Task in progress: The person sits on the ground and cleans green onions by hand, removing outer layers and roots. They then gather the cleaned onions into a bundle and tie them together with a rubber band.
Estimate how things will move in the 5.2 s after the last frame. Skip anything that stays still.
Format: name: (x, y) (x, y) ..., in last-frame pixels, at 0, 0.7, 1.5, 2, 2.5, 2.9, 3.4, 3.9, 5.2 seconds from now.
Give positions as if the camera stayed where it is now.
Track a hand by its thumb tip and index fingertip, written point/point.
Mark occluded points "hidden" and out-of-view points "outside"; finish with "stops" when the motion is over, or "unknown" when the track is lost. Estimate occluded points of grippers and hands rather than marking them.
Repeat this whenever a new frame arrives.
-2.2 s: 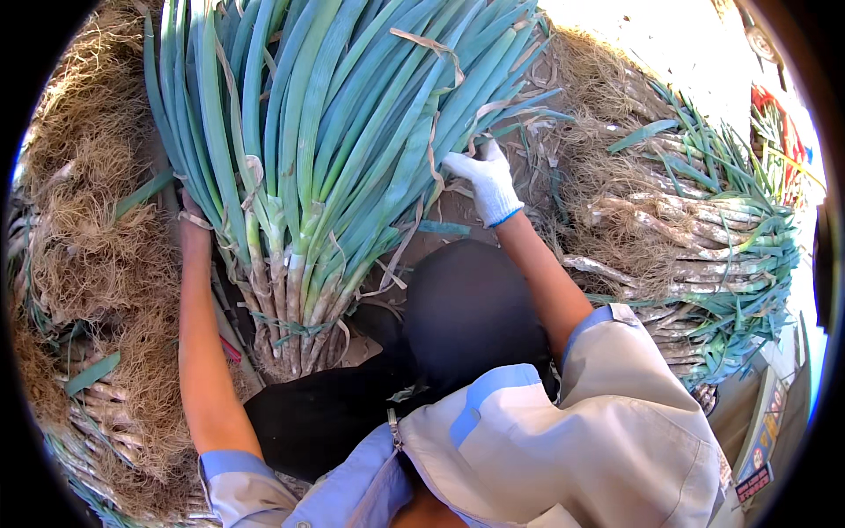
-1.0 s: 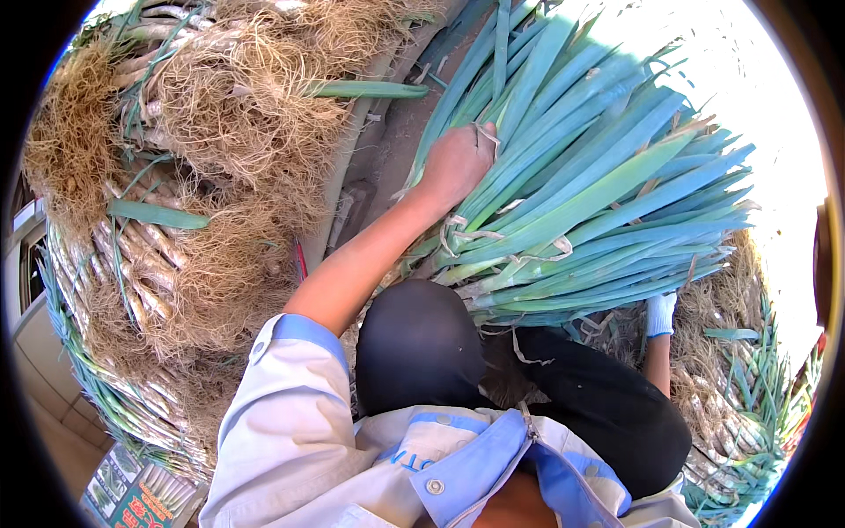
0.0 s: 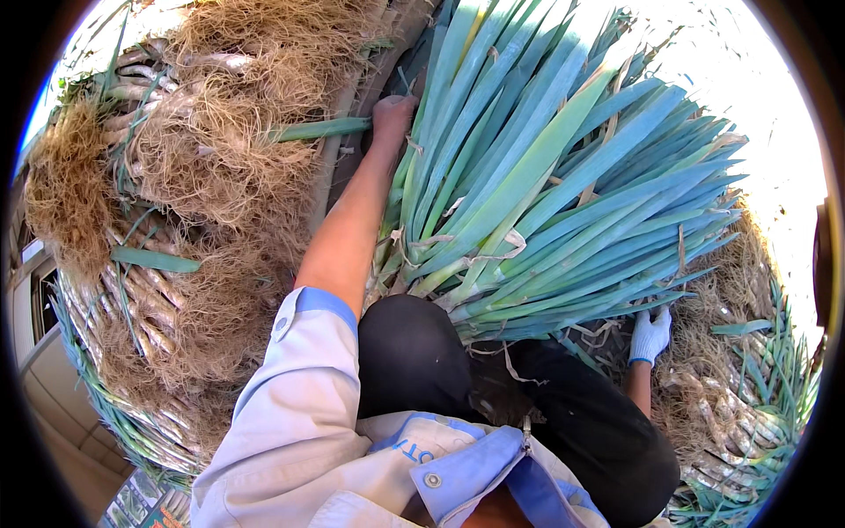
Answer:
bundle of green onions: (522, 201) (522, 201) (522, 201) (522, 201) (522, 201) (522, 201) (570, 258) (536, 229) (543, 230)
thin green tying strip: hidden (365, 37) (667, 331) (668, 335) (422, 26) (439, 64) (452, 229) (481, 90) (541, 136)
left hand: (414, 97)/(414, 109) (386, 47)/(395, 55) (406, 45)/(415, 50) (397, 42)/(408, 42) (428, 32)/(432, 43) (422, 62)/(426, 72) (564, 159)/(561, 172) (484, 94)/(489, 101) (519, 112)/(523, 131)
right hand: (644, 308)/(653, 304) (648, 321)/(651, 317) (673, 341)/(671, 327) (686, 341)/(674, 331) (622, 313)/(618, 304) (602, 350)/(610, 352) (456, 328)/(496, 306) (473, 78)/(481, 79) (478, 93)/(491, 98)

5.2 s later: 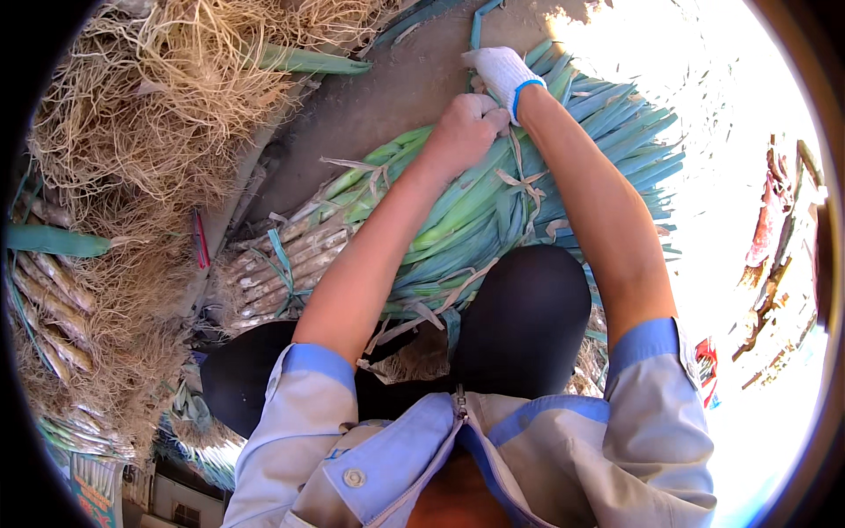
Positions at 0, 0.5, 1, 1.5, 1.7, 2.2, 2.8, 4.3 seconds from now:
bundle of green onions: (469, 211) (460, 201) (447, 201) (435, 200) (428, 193) (447, 198) (451, 196) (462, 201)
thin green tying strip: (508, 135) (507, 139) (494, 106) (461, 126) (468, 124) (506, 166) (493, 124) (502, 132)
left hand: (509, 115)/(502, 130) (500, 118)/(496, 137) (525, 132)/(514, 137) (552, 101)/(540, 79) (517, 112)/(515, 117) (516, 125)/(515, 132) (511, 90)/(507, 93) (502, 96)/(501, 106)
right hand: (459, 61)/(466, 67) (465, 76)/(465, 73) (434, 91)/(459, 97) (419, 61)/(420, 46) (503, 189)/(503, 181) (421, 147)/(436, 121) (440, 172)/(434, 158) (521, 137)/(517, 129)

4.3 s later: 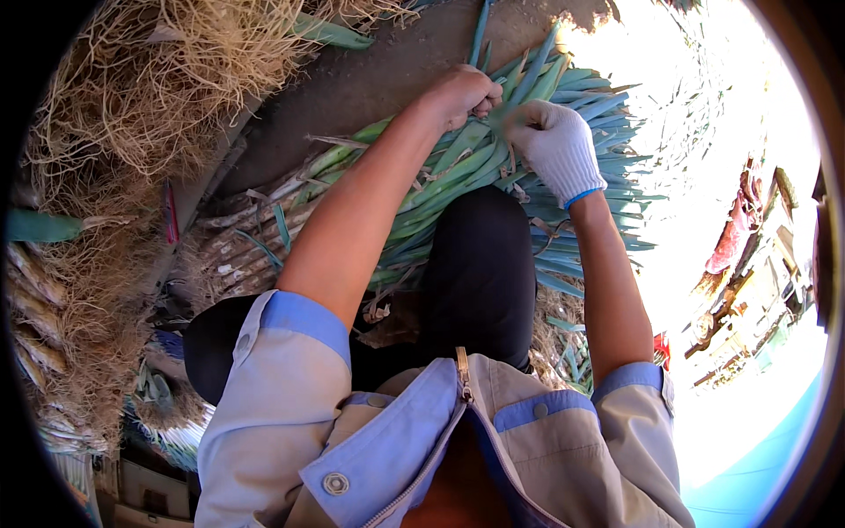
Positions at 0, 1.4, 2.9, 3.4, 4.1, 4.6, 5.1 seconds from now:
thin green tying strip: (499, 125) (498, 131) (494, 122) (501, 113) stops
right hand: (520, 134)/(516, 125) (510, 140)/(506, 133) (514, 133)/(511, 120) (510, 110)/(514, 105) (512, 113)/(526, 126) (515, 72)/(514, 64) (519, 54)/(515, 46)

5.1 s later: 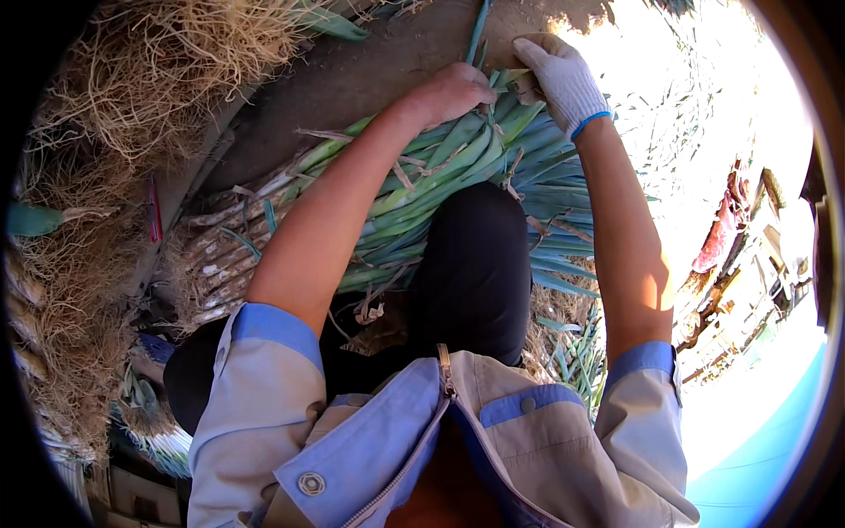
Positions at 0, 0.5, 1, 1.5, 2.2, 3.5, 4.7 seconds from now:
thin green tying strip: (496, 106) (488, 110) (498, 120) (494, 116) (490, 128) (486, 114) (489, 121)
left hand: (497, 98)/(488, 107) (492, 90)/(486, 104) (493, 114)/(499, 85) (482, 105)/(486, 86) (479, 114)/(503, 98) (478, 106)/(465, 98) (460, 98)/(449, 95)
right hand: (516, 53)/(512, 45) (498, 108)/(500, 109) (504, 113)/(508, 118) (505, 111)/(515, 119) (493, 130)/(512, 140) (507, 119)/(509, 119) (521, 141)/(521, 139)

